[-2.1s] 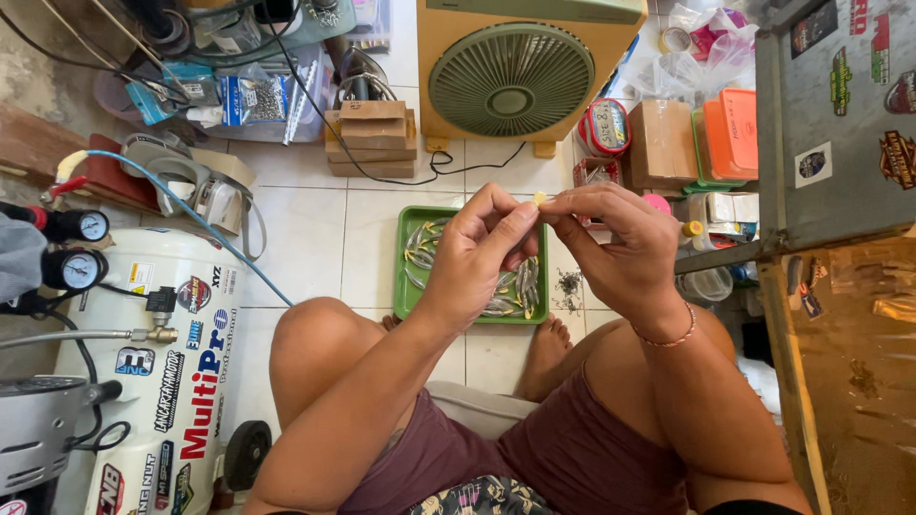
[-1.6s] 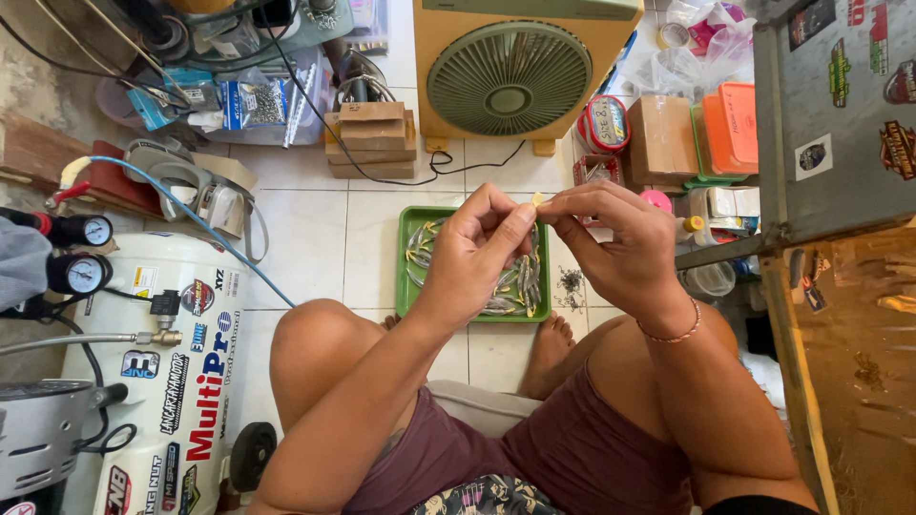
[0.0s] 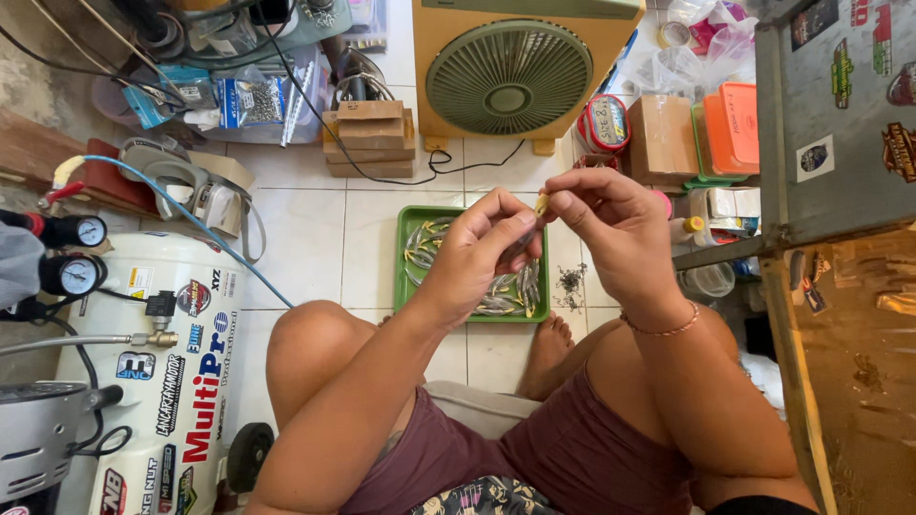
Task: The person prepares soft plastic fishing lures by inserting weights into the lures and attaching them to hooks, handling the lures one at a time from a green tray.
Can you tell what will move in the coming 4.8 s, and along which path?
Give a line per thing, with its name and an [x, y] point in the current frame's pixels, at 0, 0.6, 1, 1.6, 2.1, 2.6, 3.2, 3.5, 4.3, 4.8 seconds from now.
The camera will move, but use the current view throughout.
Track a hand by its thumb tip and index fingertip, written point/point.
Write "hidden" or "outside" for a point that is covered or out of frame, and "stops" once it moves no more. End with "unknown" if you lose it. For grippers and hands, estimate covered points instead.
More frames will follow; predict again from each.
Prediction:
gray lure with yellow ends: [534, 219] [532, 208] [563, 185] hidden hidden [606, 185] [610, 200] [612, 207] [551, 223] [511, 234]
gray lure with yellow ends: hidden hidden hidden hidden [451, 251] [562, 143] [527, 172] [528, 170] [503, 172] [458, 171]
left hand: [530, 214]/[533, 223] [536, 211]/[537, 218] [495, 155]/[492, 152] [427, 291]/[428, 288] [456, 252]/[451, 249] [531, 115]/[541, 107] [492, 152]/[500, 133] [516, 170]/[509, 136] [477, 155]/[492, 144] [446, 158]/[457, 187]
right hand: [555, 194]/[556, 179] [542, 199]/[544, 193] [588, 165]/[580, 164] [611, 153]/[607, 153] [629, 157]/[633, 143] [606, 156]/[608, 143] [575, 192]/[583, 176] [563, 193]/[568, 180] [536, 200]/[544, 171] [754, 143]/[748, 136]

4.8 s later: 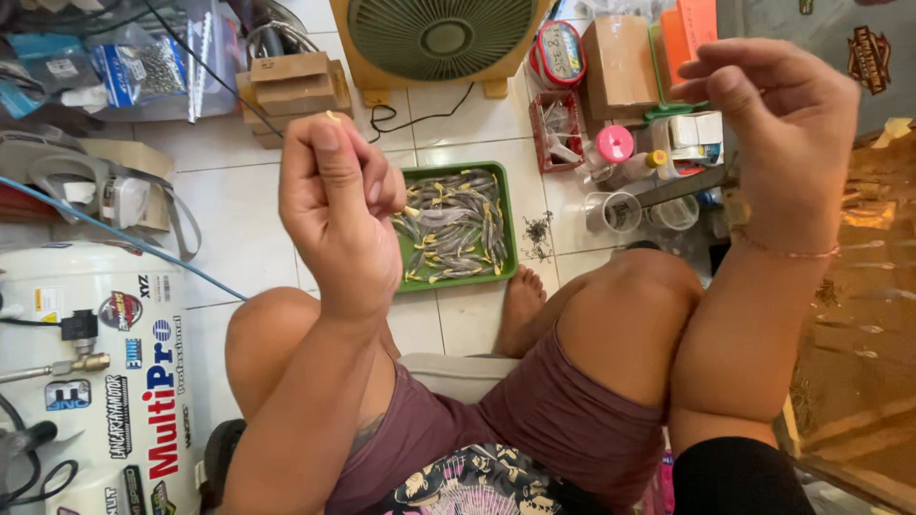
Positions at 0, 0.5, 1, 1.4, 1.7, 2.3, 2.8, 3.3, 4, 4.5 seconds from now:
gray lure with yellow ends: [428, 219] [429, 138] [430, 118] hidden hidden hidden hidden hidden hidden hidden
gray lure with yellow ends: [348, 147] [365, 130] [362, 113] [411, 106] [421, 128] [452, 168] stops
left hand: [326, 133]/[353, 166] [334, 110]/[342, 118] [334, 106]/[369, 108] [397, 98]/[423, 90] [410, 116]/[444, 114] [443, 172]/[460, 171] [460, 174]/[463, 162] [440, 163]/[463, 170] [445, 168]/[457, 189] [448, 169]/[449, 191]
right hand: [711, 66]/[705, 57] [568, 144]/[564, 146] [552, 223]/[547, 226] [549, 224]/[554, 228] [561, 150]/[569, 150] [477, 175]/[483, 164] [462, 179]/[464, 184] [482, 165]/[488, 152] [470, 171]/[469, 176] [468, 171]/[470, 179]

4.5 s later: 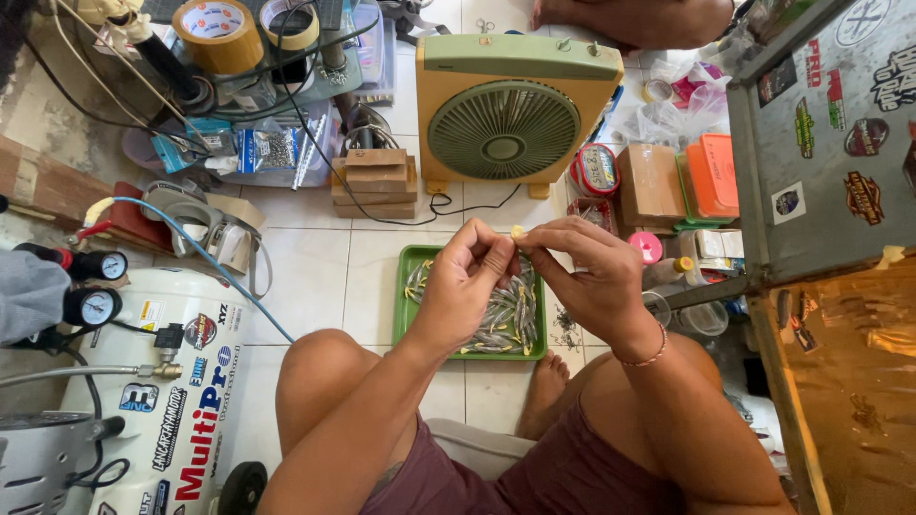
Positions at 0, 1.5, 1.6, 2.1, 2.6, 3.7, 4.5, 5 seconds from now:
gray lure with yellow ends: hidden hidden hidden [551, 245] [584, 218] [584, 248] [548, 251] [552, 270]
gray lure with yellow ends: [517, 240] [523, 237] [528, 234] [570, 212] [597, 194] [600, 218] [561, 226] [556, 248]
gray lure with yellow ends: hidden hidden hidden hidden hidden [559, 202] [525, 219] [504, 228]
left hand: [509, 238]/[507, 256] [516, 239]/[523, 238] [523, 240]/[528, 231] [487, 242]/[488, 240] [452, 325]/[457, 319] [532, 214]/[526, 208] [489, 225]/[486, 223] [470, 220]/[469, 215]
right hand: [524, 240]/[526, 245] [529, 231]/[520, 220] [532, 227]/[530, 221] [590, 190]/[590, 190] [610, 176]/[610, 178] [600, 195]/[604, 171] [555, 215]/[562, 195] [537, 228]/[539, 214]

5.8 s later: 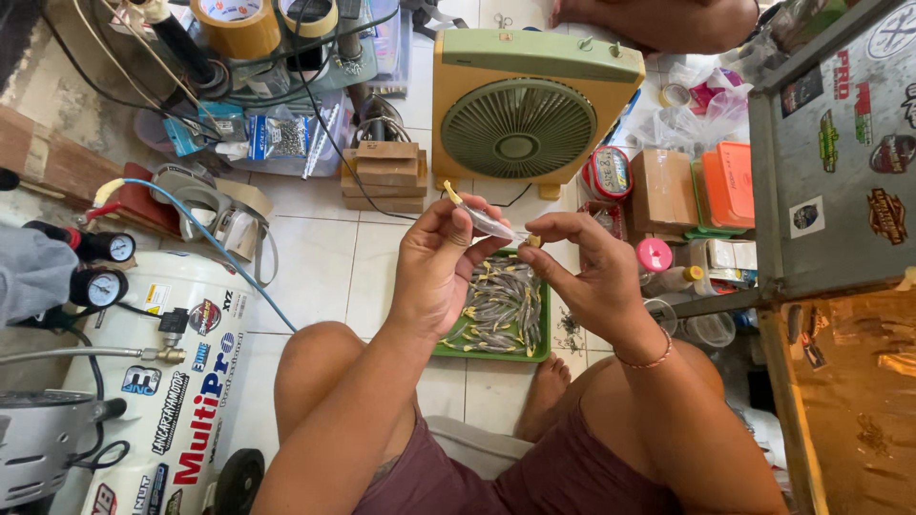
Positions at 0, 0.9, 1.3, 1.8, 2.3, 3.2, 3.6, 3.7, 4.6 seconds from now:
gray lure with yellow ends: [485, 220] [486, 221] [491, 224] [500, 198] [504, 201] [506, 198] [505, 199] [510, 204] [524, 248]
left hand: [463, 213]/[478, 204] [480, 222]/[491, 226] [495, 230]/[498, 229] [504, 206]/[508, 210] [506, 209]/[508, 207] [508, 205]/[509, 205] [509, 208]/[510, 207] [511, 210]/[514, 209] [513, 255]/[528, 256]
right hand: [524, 250]/[534, 221] [665, 215]/[666, 207] [642, 288]/[632, 284] [582, 338]/[581, 335] [571, 339]/[569, 337] [578, 331]/[577, 330] [582, 322]/[582, 320] [584, 319]/[585, 317] [536, 255]/[537, 245]

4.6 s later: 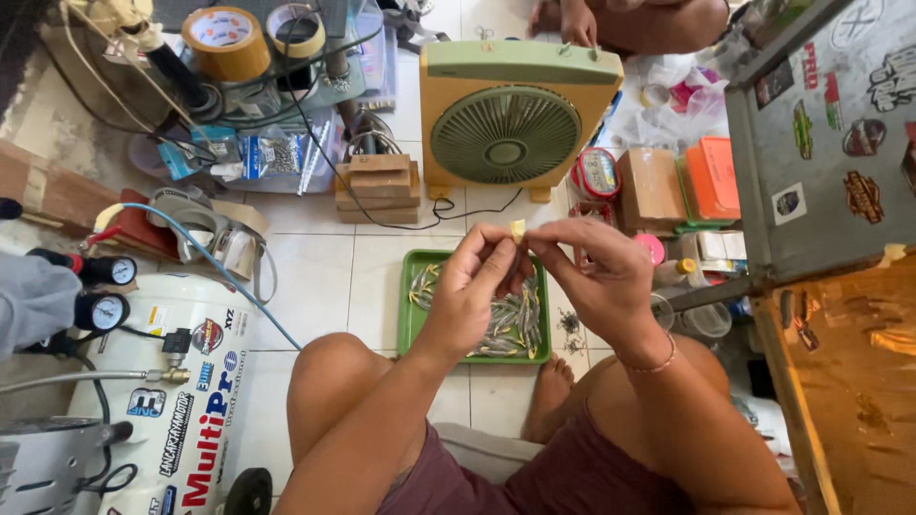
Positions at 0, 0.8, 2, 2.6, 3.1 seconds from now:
right hand: [530, 245]/[529, 234] [530, 241]/[533, 241] [530, 239]/[536, 228] [542, 235]/[550, 245] [533, 228]/[526, 215]

